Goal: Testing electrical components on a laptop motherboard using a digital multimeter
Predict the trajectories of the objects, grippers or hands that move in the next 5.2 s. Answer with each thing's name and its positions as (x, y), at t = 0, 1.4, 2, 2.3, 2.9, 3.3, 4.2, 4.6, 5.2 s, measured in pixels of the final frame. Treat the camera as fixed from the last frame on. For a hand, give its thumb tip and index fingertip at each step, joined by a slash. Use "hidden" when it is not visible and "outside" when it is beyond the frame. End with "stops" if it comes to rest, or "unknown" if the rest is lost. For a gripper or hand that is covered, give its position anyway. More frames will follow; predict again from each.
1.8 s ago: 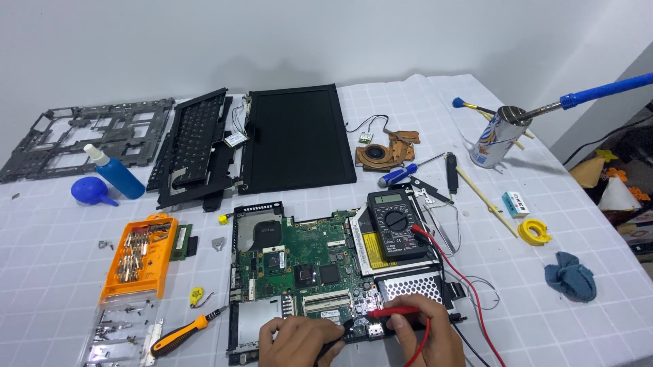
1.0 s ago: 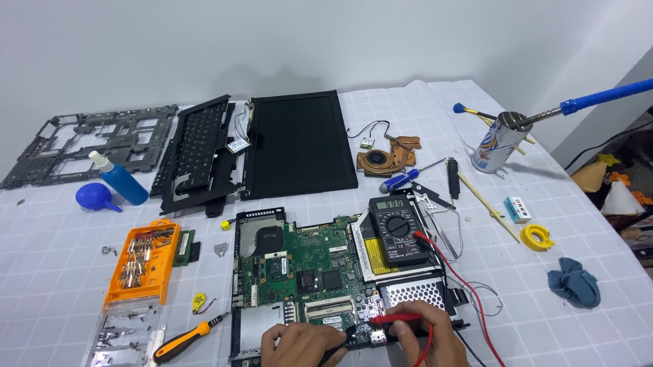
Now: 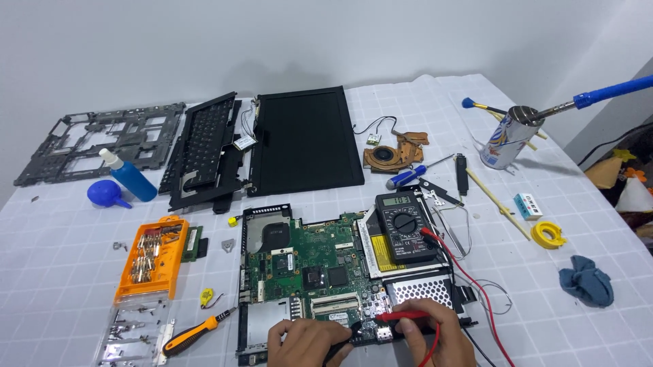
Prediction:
red multimeter probe: (402, 315) (411, 315) (429, 312) (421, 306) (403, 263) (402, 277) (407, 276) stops
black multimeter probe: (342, 341) (332, 349) (307, 288) (310, 280) (323, 281) (325, 282) (347, 288) (351, 288) (361, 285)
left hand: (351, 347)/(347, 334) (344, 347)/(337, 340) (322, 292)/(319, 291) (329, 286)/(321, 282) (333, 288)/(326, 285) (335, 288)/(330, 282) (351, 297)/(355, 285) stops
right hand: (406, 319)/(410, 303) (413, 323)/(427, 297) (426, 314)/(434, 304) (426, 315)/(429, 299) (410, 267)/(407, 259) (411, 277)/(409, 271) stops

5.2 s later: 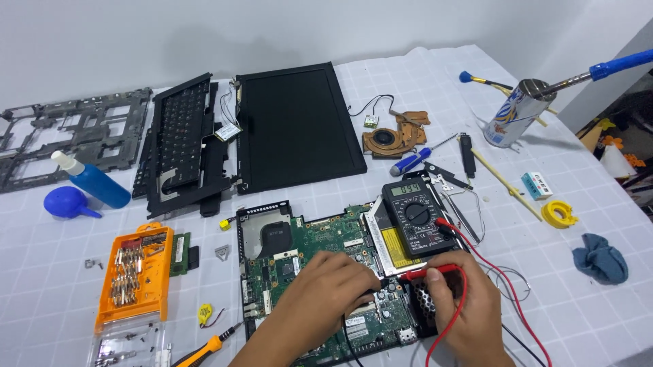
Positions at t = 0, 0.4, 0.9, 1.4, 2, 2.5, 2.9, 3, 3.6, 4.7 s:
left hand: (372, 299)/(376, 289) (372, 298)/(378, 287) (373, 297)/(378, 288) (373, 296)/(379, 287) (373, 295)/(377, 290) (373, 295)/(377, 289) (373, 295)/(378, 290) (372, 296)/(379, 289) (370, 296)/(377, 288) (387, 302)/(383, 290)

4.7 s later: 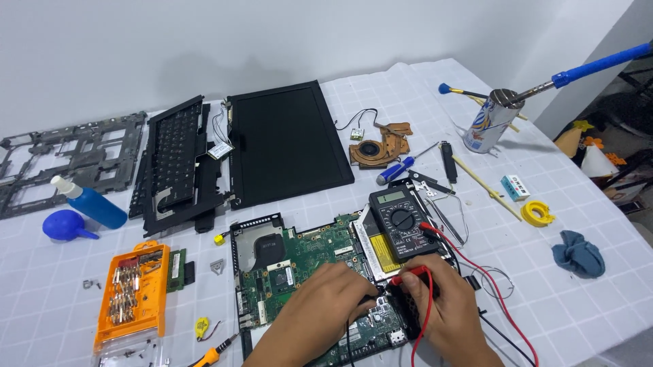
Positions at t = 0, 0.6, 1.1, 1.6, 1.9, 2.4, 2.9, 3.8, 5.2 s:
red multimeter probe: (409, 274) (409, 273) (409, 273) (410, 272) (411, 273) (411, 272) (411, 271) (411, 271) (437, 277)
black multimeter probe: (371, 295) (363, 291) (355, 288) (356, 289) (356, 289) (357, 288) (356, 287) (357, 288) (340, 290)
left hand: (375, 306)/(372, 295) (369, 301)/(367, 293) (363, 300)/(363, 290) (364, 301)/(363, 290) (364, 299)/(363, 290) (364, 300)/(363, 289) (365, 300)/(364, 289) (364, 299)/(365, 290) (351, 299)/(351, 288)
right hand: (407, 275)/(404, 272) (407, 272)/(404, 269) (408, 272)/(405, 268) (408, 271)/(407, 266) (409, 271)/(408, 266) (410, 270)/(407, 266) (410, 270)/(407, 267) (409, 270)/(406, 266) (442, 269)/(437, 267)

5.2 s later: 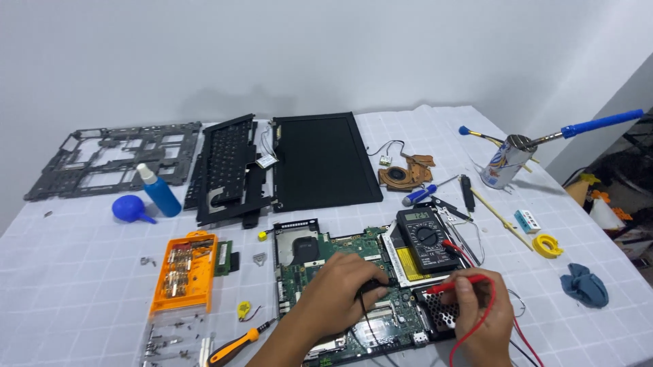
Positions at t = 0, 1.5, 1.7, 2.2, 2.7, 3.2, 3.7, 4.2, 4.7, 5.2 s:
red multimeter probe: (457, 284) (374, 223) (378, 218) (380, 226) (374, 227) (366, 229) (368, 226) (370, 224) (378, 224) (351, 245)
black multimeter probe: (373, 284) (313, 243) (311, 240) (315, 243) (311, 242) (314, 242) (312, 239) (307, 235) (266, 246) (277, 236)
left hand: (383, 292)/(383, 284) (320, 241)/(318, 241) (320, 242)/(316, 237) (322, 244)/(319, 239) (321, 243)/(318, 236) (322, 243)/(320, 238) (319, 241)/(317, 235) (310, 234)/(310, 233) (276, 237)/(278, 247) (288, 236)/(285, 235)
right hand: (462, 277)/(458, 275) (378, 218)/(370, 219) (381, 216)/(376, 215) (380, 225)/(379, 223) (373, 223)/(369, 223) (364, 227)/(361, 228) (367, 224)/(364, 223) (370, 223)/(366, 222) (379, 221)/(381, 215) (351, 245)/(350, 241)

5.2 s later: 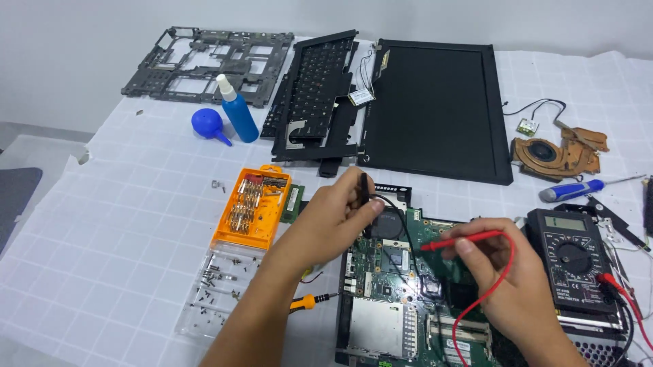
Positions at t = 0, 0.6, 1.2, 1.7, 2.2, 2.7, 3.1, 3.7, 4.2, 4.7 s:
red multimeter probe: (461, 240) (397, 293) (394, 296) (393, 296) (395, 296) (395, 296) (398, 292) stops
black multimeter probe: (365, 202) (368, 216) (369, 218) (369, 219) (370, 218) (373, 219) (375, 219) (372, 216) stops
left hand: (380, 207)/(375, 203) (378, 218)/(375, 222) (380, 222)/(377, 223) (380, 222)/(377, 224) (380, 223)/(378, 224) (383, 228)/(378, 228) (385, 226)/(381, 229) (379, 222)/(376, 228) (378, 220)/(374, 228) (376, 217)/(373, 229)
right hand: (462, 240)/(459, 234) (403, 316)/(390, 305) (397, 318)/(382, 303) (393, 321)/(382, 307) (393, 318)/(383, 307) (387, 316)/(380, 307) (391, 323)/(381, 306) (396, 314)/(386, 299) (402, 304)/(387, 283) (406, 304)/(388, 282)

